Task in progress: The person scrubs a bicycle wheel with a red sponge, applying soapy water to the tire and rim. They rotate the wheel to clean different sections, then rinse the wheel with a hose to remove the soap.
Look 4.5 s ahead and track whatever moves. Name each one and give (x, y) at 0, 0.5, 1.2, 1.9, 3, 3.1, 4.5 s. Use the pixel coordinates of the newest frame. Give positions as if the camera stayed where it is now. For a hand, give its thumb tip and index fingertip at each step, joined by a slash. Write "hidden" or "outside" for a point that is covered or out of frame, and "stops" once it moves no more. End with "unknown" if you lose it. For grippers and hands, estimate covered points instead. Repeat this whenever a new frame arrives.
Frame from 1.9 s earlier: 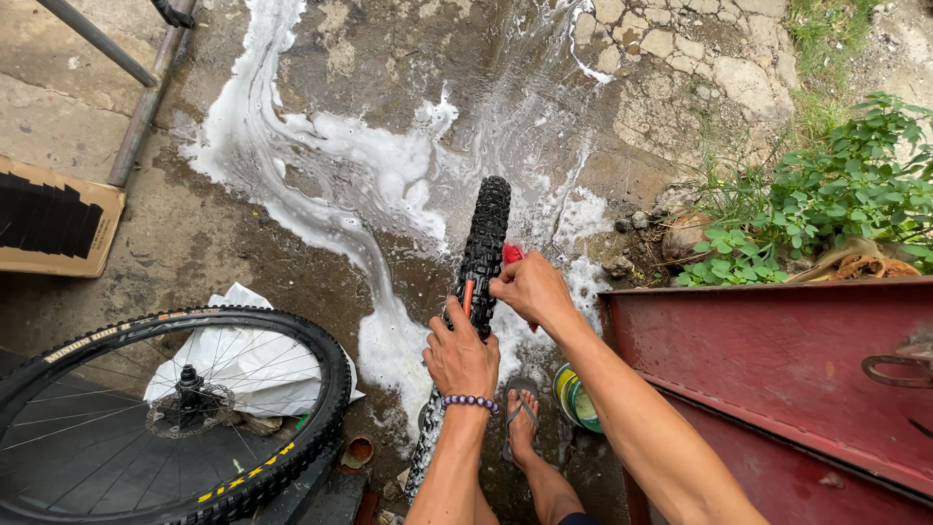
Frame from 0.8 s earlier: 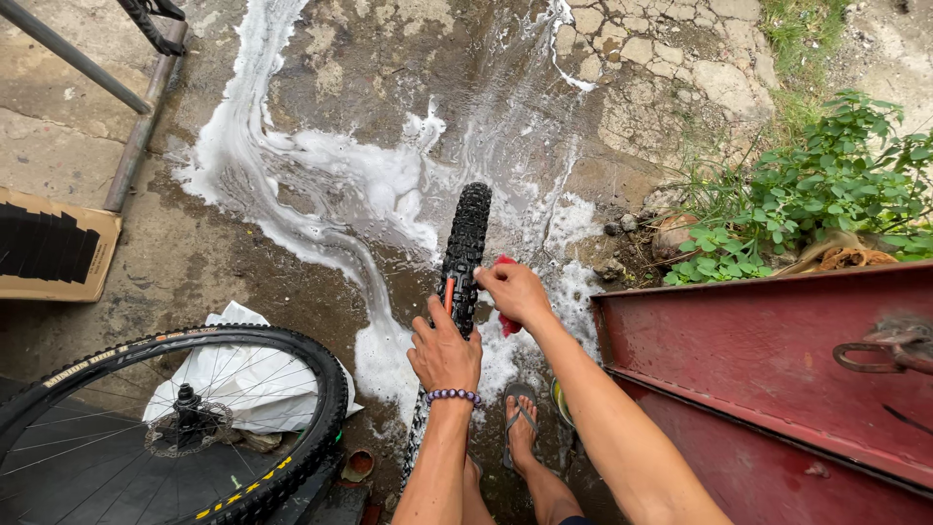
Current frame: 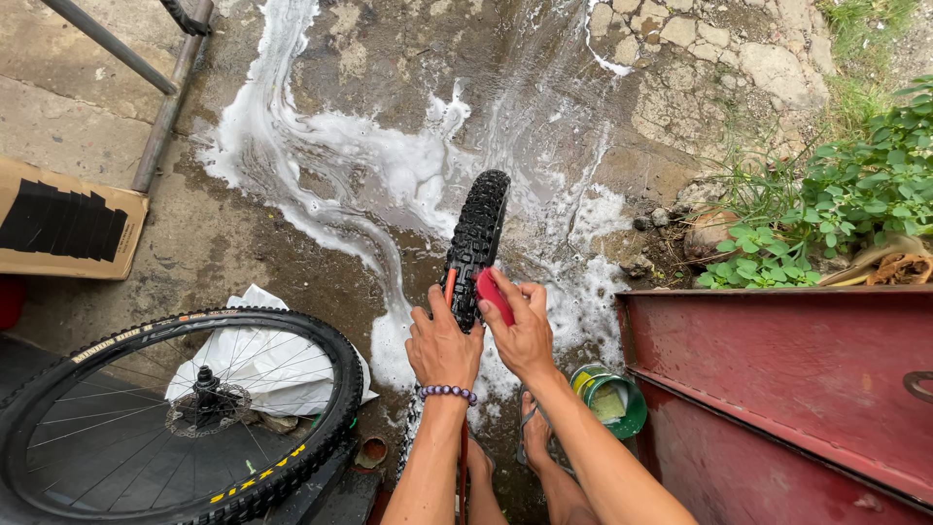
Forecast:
black knobby bicycle wheel: (464, 292) (452, 279) (441, 276) (453, 283) (447, 314) (444, 309) (445, 295)
red scrub brush: (493, 296) (470, 265) (456, 287) (459, 209) (456, 298) (473, 259) (466, 265)
orange hose: (449, 289) (442, 278) (432, 286) (465, 278) (435, 329) (439, 329) (440, 300)
left hand: (477, 324)/(433, 286) (459, 313)/(429, 270) (448, 311)/(424, 275) (461, 297)/(452, 268) (451, 361)/(410, 315) (451, 363)/(411, 319) (455, 334)/(414, 291)
right hand: (485, 306)/(499, 272) (463, 274)/(473, 244) (443, 285)/(448, 257) (447, 216)/(455, 193) (455, 294)/(460, 264) (467, 269)/(473, 245) (462, 274)/(471, 247)

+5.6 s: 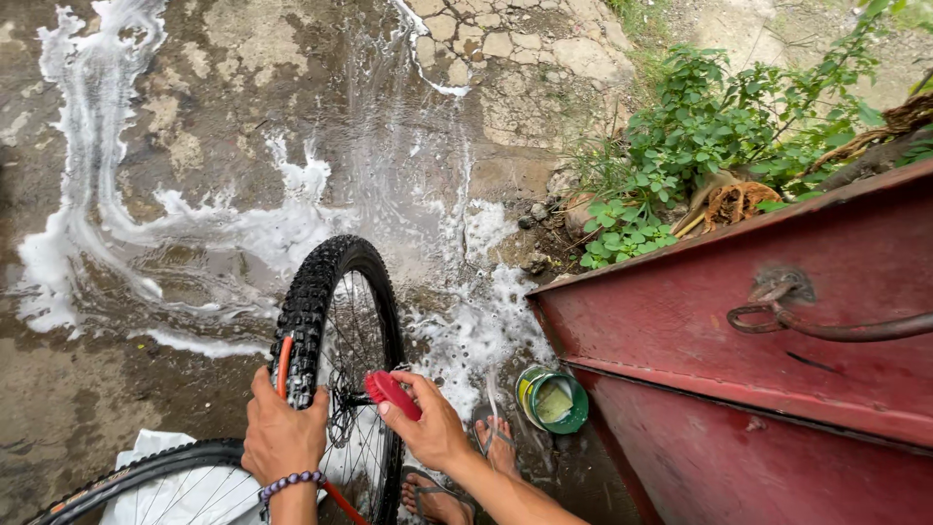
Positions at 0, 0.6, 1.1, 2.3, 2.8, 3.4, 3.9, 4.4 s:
black knobby bicycle wheel: (338, 372) (333, 365) (320, 375) (330, 385) (334, 367) (337, 369) (335, 366) (324, 368)
red scrub brush: (391, 394) (331, 285) (329, 367) (337, 346) (339, 282) (343, 322) (339, 288) (334, 360)
orange hose: (284, 366) (319, 379) (310, 383) (316, 378) (322, 367) (324, 372) (321, 368) (314, 365)
left hand: (326, 388)/(264, 365) (326, 398)/(293, 378) (322, 392)/(291, 376) (327, 393)/(298, 378) (333, 392)/(304, 375) (336, 390)/(306, 373) (335, 387)/(304, 371) (330, 379)/(302, 365)
right hand: (386, 408)/(397, 376) (313, 290)/(321, 266) (323, 381)/(321, 345) (329, 360)/(327, 326) (323, 297)/(332, 271) (331, 331)/(333, 303) (326, 298)/(333, 270) (325, 366)/(324, 333)

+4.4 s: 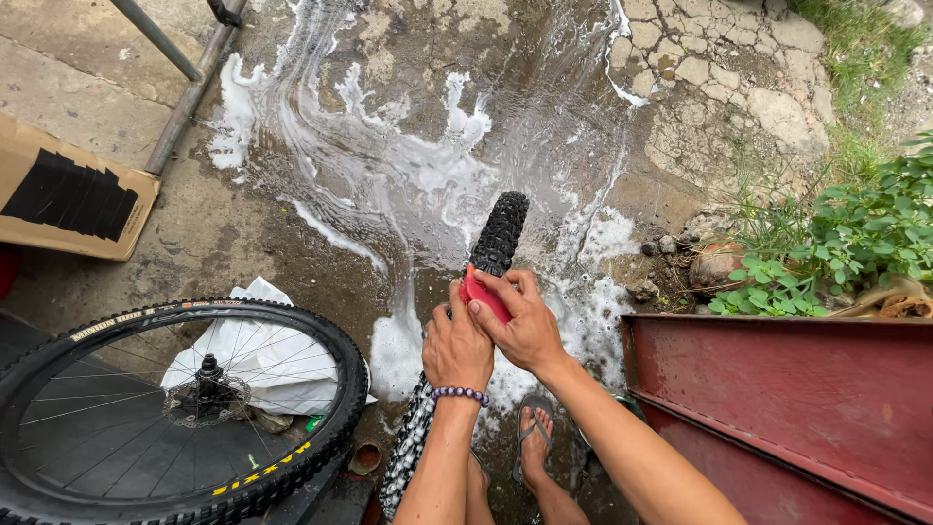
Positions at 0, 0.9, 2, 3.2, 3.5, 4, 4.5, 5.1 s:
black knobby bicycle wheel: (472, 299) (494, 311) (488, 309) (492, 301) (475, 299) (498, 314) (494, 311) (490, 312)
red scrub brush: (485, 296) (522, 236) (521, 235) (503, 230) (518, 327) (432, 219) (454, 229) (522, 239)
orange hose: (465, 292) (485, 309) (470, 315) (479, 300) (456, 287) (485, 308) (482, 303) (480, 315)
left hand: (474, 311)/(454, 287) (486, 326)/(465, 300) (473, 344)/(454, 316) (483, 319)/(462, 293) (459, 304)/(443, 281) (488, 331)/(475, 314) (483, 326)/(472, 309) (502, 348)/(464, 305)
right hand: (478, 297)/(486, 269) (507, 235)/(518, 223) (509, 231)/(522, 216) (496, 229)/(507, 212) (510, 328)/(516, 305) (429, 234)/(428, 219) (461, 200)/(434, 217) (508, 244)/(519, 223)

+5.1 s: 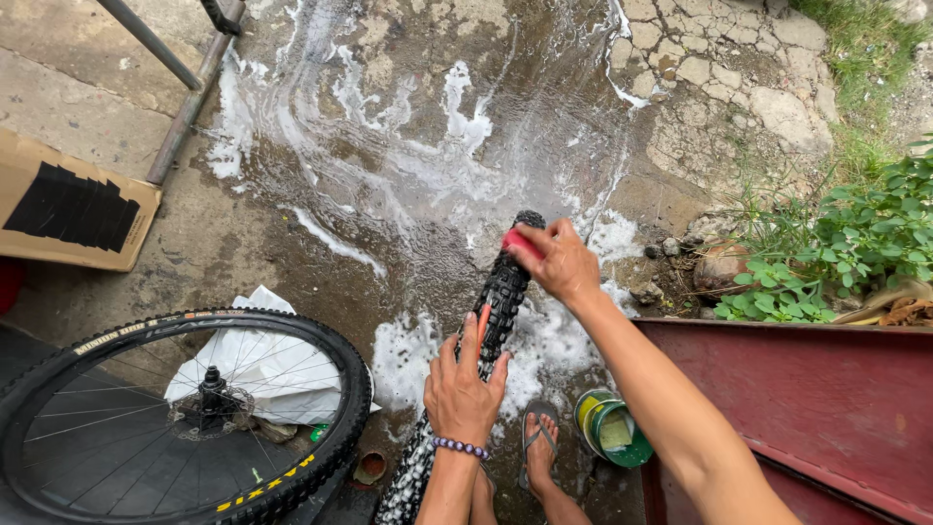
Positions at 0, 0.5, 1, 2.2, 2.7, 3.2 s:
black knobby bicycle wheel: (493, 321) (476, 323) (465, 307) (454, 314) stops
red scrub brush: (522, 245) (501, 283) (490, 316) (499, 398) (520, 438) (521, 444)
orange hose: (483, 324) (470, 315) (460, 298) (471, 388) (486, 422) (481, 427)
left hand: (506, 357)/(466, 315) (490, 342)/(457, 301) (481, 330)/(448, 289) (397, 258)/(432, 259) (454, 280)/(427, 243) (426, 261)/(419, 240)
right hand: (508, 251)/(519, 229) (493, 292)/(501, 266) (482, 313)/(489, 287) (480, 400)/(478, 379) (502, 453)/(492, 434) (505, 452)/(495, 429)

